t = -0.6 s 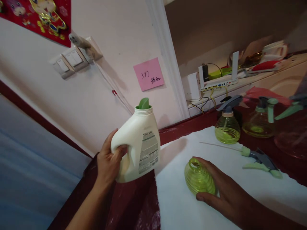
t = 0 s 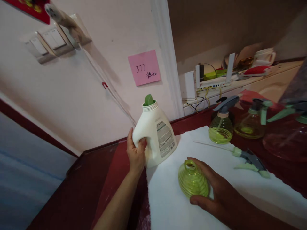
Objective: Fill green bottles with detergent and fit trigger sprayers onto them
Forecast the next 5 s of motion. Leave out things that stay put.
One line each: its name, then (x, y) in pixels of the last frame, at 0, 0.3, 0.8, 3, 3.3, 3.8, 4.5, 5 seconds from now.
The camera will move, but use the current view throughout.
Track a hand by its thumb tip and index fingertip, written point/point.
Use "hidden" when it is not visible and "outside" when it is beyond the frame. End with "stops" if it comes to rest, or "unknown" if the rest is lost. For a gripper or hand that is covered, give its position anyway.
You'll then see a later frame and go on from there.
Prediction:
ribbed green bottle: (193, 181) (193, 180) (193, 181) (194, 180) (194, 180) (195, 181) (192, 185) (189, 186)
gray and green trigger sprayer: (251, 160) (251, 160) (251, 160) hidden (187, 160) (184, 163) (178, 169) (183, 172)
left hand: (143, 136)/(131, 129) (145, 138)/(140, 136) (138, 142)/(116, 135) (216, 211)/(195, 162) (218, 210)/(195, 163) (219, 211)/(196, 165) (219, 209)/(195, 160) (221, 213)/(188, 158)
right hand: (193, 194)/(186, 159) (193, 193)/(188, 158) (206, 168)/(200, 146) unknown

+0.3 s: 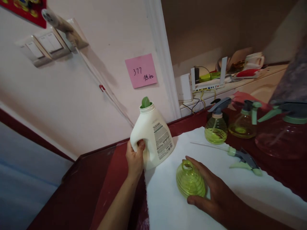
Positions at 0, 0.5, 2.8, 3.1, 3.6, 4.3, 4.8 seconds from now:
ribbed green bottle: (190, 181) (190, 182) (191, 181) (191, 181) (192, 181) (189, 186) (186, 186)
gray and green trigger sprayer: (246, 159) (246, 159) hidden (183, 161) (180, 164) (174, 170) (179, 173)
left hand: (142, 141)/(138, 138) (135, 145)/(113, 139) (213, 211)/(192, 162) (215, 209)/(192, 163) (215, 210)/(193, 165) (216, 208)/(191, 161) (218, 212)/(185, 160)
right hand: (191, 194)/(185, 159) (202, 168)/(196, 147) unknown

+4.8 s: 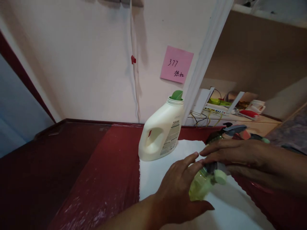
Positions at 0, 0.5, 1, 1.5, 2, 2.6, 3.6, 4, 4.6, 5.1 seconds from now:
ribbed green bottle: (201, 185) (198, 186) (200, 187) (201, 187) (200, 186) (205, 186) (204, 186) (204, 187) (199, 186) (193, 181)
gray and green trigger sprayer: (214, 170) (203, 152) (210, 161) (208, 162) (213, 160) (217, 160) (217, 159) (215, 159) (210, 155) (204, 154)
left hand: (219, 217)/(204, 160) (216, 177)/(207, 161) (208, 166)/(207, 160) (213, 171)/(198, 158) (213, 175)/(196, 157) (219, 174)/(206, 160) (208, 164)/(208, 164) (213, 169)/(204, 160) (208, 169)/(202, 159) (203, 165)/(196, 159)
right hand: (216, 169)/(199, 166) (202, 155)/(187, 136) (208, 159)/(200, 159) (202, 161)/(198, 160) (207, 159)/(204, 160) (208, 159)/(206, 161) (210, 157)/(207, 161) (208, 159)/(204, 159) (238, 163)/(239, 139) (193, 210)/(190, 159)

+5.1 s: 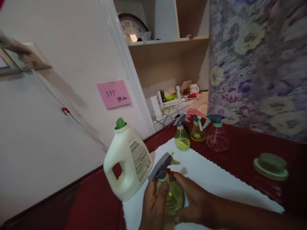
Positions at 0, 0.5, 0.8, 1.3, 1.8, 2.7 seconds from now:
ribbed green bottle: (171, 195) (174, 177) (198, 150) (203, 149) (205, 151) (205, 151)
gray and green trigger sprayer: (163, 166) (172, 148) (199, 123) (206, 123) (207, 127) (207, 127)
left hand: (165, 179)/(166, 170) (156, 175)/(152, 164) (150, 175)/(145, 166) (141, 170)/(136, 162) (58, 171)/(53, 170) outside
right hand: outside/(163, 173) (176, 196)/(171, 163) (196, 157)/(196, 140) (200, 153)/(199, 139) (223, 162)/(217, 155) outside

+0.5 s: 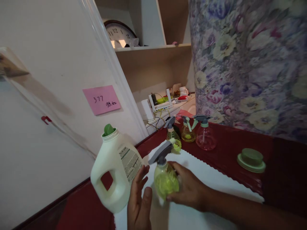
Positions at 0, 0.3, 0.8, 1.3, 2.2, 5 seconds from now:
ribbed green bottle: (166, 181) (188, 151) (193, 150) (195, 152) stops
gray and green trigger sprayer: (162, 152) (187, 125) (194, 125) (195, 129) stops
left hand: (146, 182)/(143, 170) (139, 183)/(135, 173) (127, 179)/(124, 171) (30, 192)/(24, 191) unknown
right hand: (168, 201)/(163, 167) (186, 159)/(185, 142) (190, 154)/(189, 140) (211, 161)/(206, 154) outside (183, 229)/(140, 192)

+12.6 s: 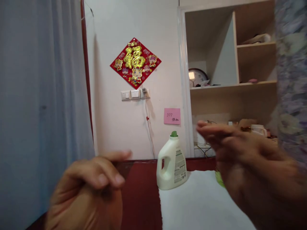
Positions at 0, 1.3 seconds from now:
left hand: (108, 167)/(102, 190) (146, 149)/(135, 132)
right hand: (225, 147)/(233, 161) (162, 148)/(163, 126)

